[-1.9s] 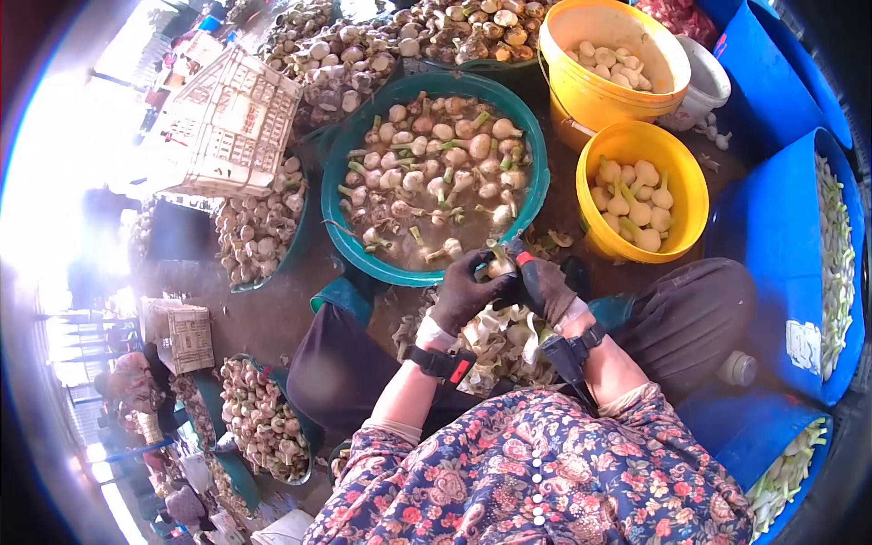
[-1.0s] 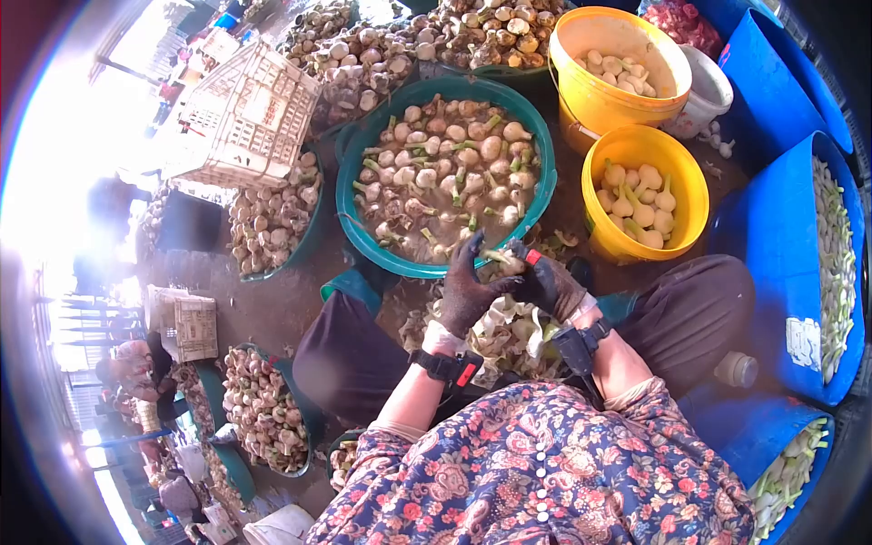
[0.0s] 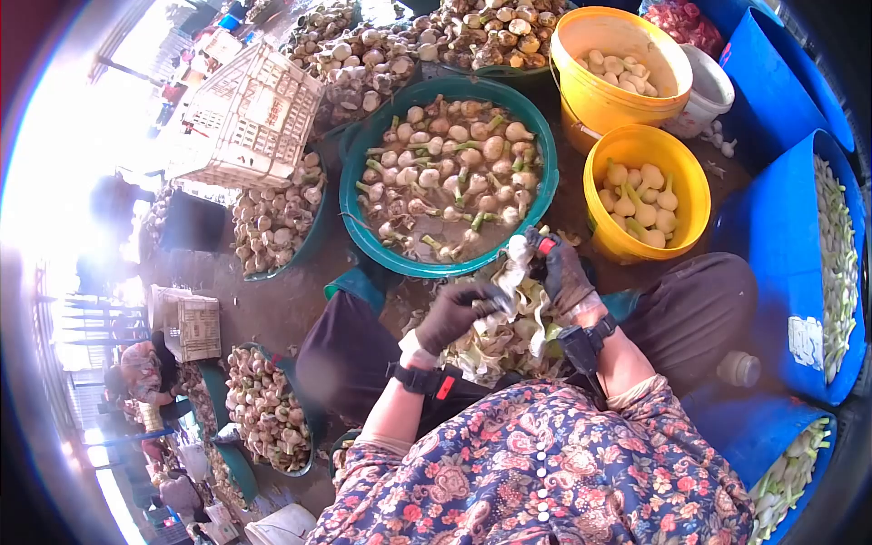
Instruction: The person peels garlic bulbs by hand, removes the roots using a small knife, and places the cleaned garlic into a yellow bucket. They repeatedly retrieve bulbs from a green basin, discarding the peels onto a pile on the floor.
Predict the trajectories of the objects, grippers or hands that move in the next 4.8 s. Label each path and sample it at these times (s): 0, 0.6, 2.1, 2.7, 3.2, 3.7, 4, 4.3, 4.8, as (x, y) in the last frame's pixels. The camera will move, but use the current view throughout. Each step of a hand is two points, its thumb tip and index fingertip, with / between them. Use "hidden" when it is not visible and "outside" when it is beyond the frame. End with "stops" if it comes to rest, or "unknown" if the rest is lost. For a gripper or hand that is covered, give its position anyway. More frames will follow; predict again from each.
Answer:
small knife: (537, 241) (524, 250) (522, 255) (520, 253) (519, 283) (511, 297) (507, 283) (531, 253) (516, 263)
garlic bulb: (519, 249) (516, 270) hidden (532, 295) hidden hidden hidden (525, 282) (522, 286)
garlic bulb: hidden hidden (497, 261) (511, 270) (494, 280) (489, 278) (486, 271) (507, 254) (498, 262)
left hand: (500, 307)/(505, 301) (513, 279)/(510, 265) (512, 274)/(504, 249) (498, 281)/(502, 263) (478, 273)/(488, 273) (472, 273)/(481, 262) (466, 260)/(474, 265) (473, 291)/(460, 274) (481, 270)/(476, 256)
right hand: (530, 234)/(523, 242) (521, 244)/(523, 262) (514, 249)/(512, 265) (516, 260)/(507, 272) (505, 281)/(497, 268) (501, 297)/(489, 271) (501, 280)/(496, 286) (517, 281)/(508, 256) (506, 262)/(493, 265)

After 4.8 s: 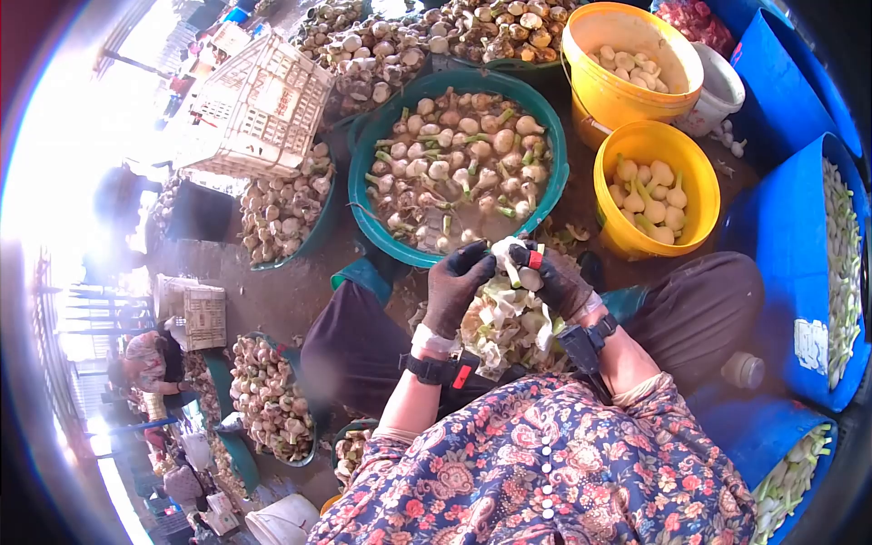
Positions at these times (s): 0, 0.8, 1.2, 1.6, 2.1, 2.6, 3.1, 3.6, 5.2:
small knife: (525, 255) (518, 258) (533, 248) (520, 270) (526, 258) (532, 246) (658, 140) (528, 257) (561, 237)
garlic bulb: (530, 278) (524, 282) (532, 275) (524, 294) (527, 277) (523, 274) (610, 76) hidden hidden
garlic bulb: (507, 253) (504, 255) (502, 261) (503, 277) (510, 250) (508, 250) (601, 62) hidden hidden
garlic bulb: hidden hidden (469, 235) (469, 235) (469, 235) (469, 235) (478, 233) (508, 265) (546, 244)
left hand: (490, 261)/(485, 248) (493, 261)/(486, 248) (490, 271)/(489, 260) (485, 271)/(485, 253) (490, 253)/(490, 242) (454, 254)/(445, 247) (488, 246)/(477, 232) (522, 283)/(511, 252) (507, 324)/(508, 322)
right hand: (515, 254)/(502, 257) (512, 253)/(504, 252) (522, 263)/(511, 254) (513, 277)/(497, 278) (512, 266)/(506, 248) (518, 249)/(501, 255) (657, 121)/(591, 112) (518, 253)/(526, 263) (548, 245)/(540, 242)

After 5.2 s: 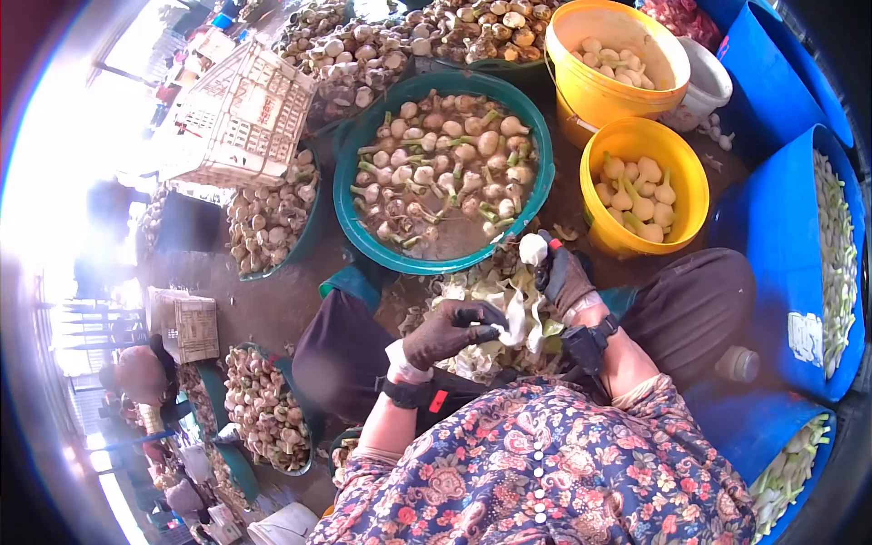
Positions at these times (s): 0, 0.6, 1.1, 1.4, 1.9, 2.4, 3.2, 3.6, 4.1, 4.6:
small knife: (548, 240) (551, 230) (522, 244) (531, 245) (516, 262) (497, 286) (524, 251) (538, 240) (655, 108) (509, 244)
garlic bulb: (533, 248) (527, 248) (530, 268) (532, 282) hidden hidden (529, 286) (531, 276) (596, 65) hidden
garlic bulb: hidden hidden (505, 253) (494, 253) (497, 273) (486, 275) (508, 268) (521, 251) (589, 45) hidden
left hand: (495, 331)/(496, 328) (502, 232)/(490, 218) (524, 267)/(513, 243) (511, 265)/(502, 244) (499, 281)/(495, 269) (475, 276)/(480, 267) (491, 277)/(494, 278) (452, 307)/(457, 301) (450, 237)/(427, 234) (503, 271)/(498, 244)
right hand: (535, 247)/(527, 245) (543, 228)/(528, 233) (515, 238)/(518, 244) (519, 245)/(506, 243) (513, 275)/(504, 271) (500, 280)/(494, 265) (519, 247)/(513, 255) (517, 273)/(512, 258) (641, 95)/(587, 85) (503, 235)/(504, 256)

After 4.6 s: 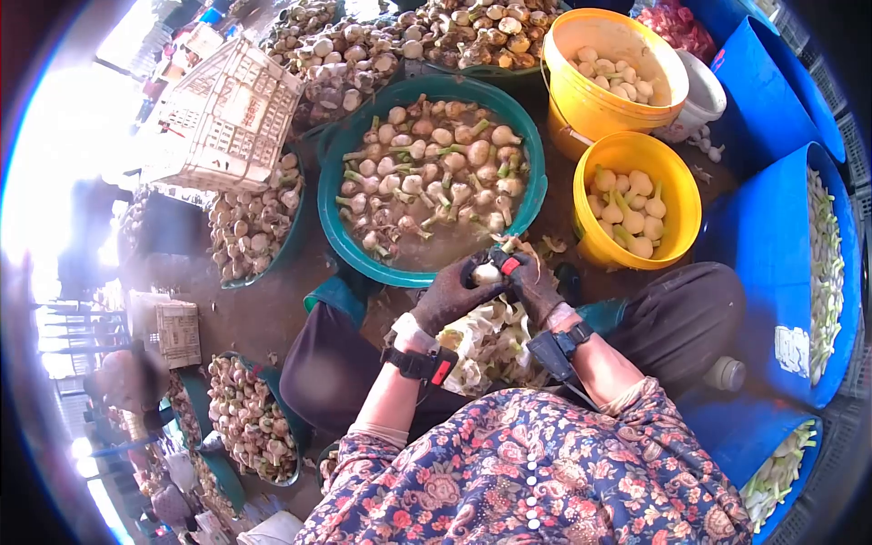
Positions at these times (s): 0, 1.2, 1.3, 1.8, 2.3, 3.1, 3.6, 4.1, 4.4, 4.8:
small knife: (503, 260) (507, 306) (509, 306) (510, 284) (525, 258) (512, 268) (516, 267) (511, 274) (519, 266) (626, 190)
garlic bulb: (486, 274) (497, 292) (497, 290) (487, 276) (499, 269) (483, 275) (491, 276) (490, 274) (488, 273) (605, 48)
left hand: (497, 289)/(491, 260) (484, 296)/(487, 285) (483, 298)/(485, 285) (474, 292)/(474, 282) (486, 298)/(474, 277) (460, 263)/(470, 273) (479, 284)/(476, 276) (478, 283)/(471, 269) (454, 285)/(448, 280) (418, 237)/(411, 208)
right hand: (497, 252)/(496, 272) (497, 308)/(492, 275) (497, 308)/(488, 276) (507, 272)/(505, 263) (525, 256)/(510, 264) (507, 263)/(495, 274) (513, 258)/(504, 271) (507, 262)/(503, 274) (515, 258)/(505, 267) (625, 167)/(565, 159)

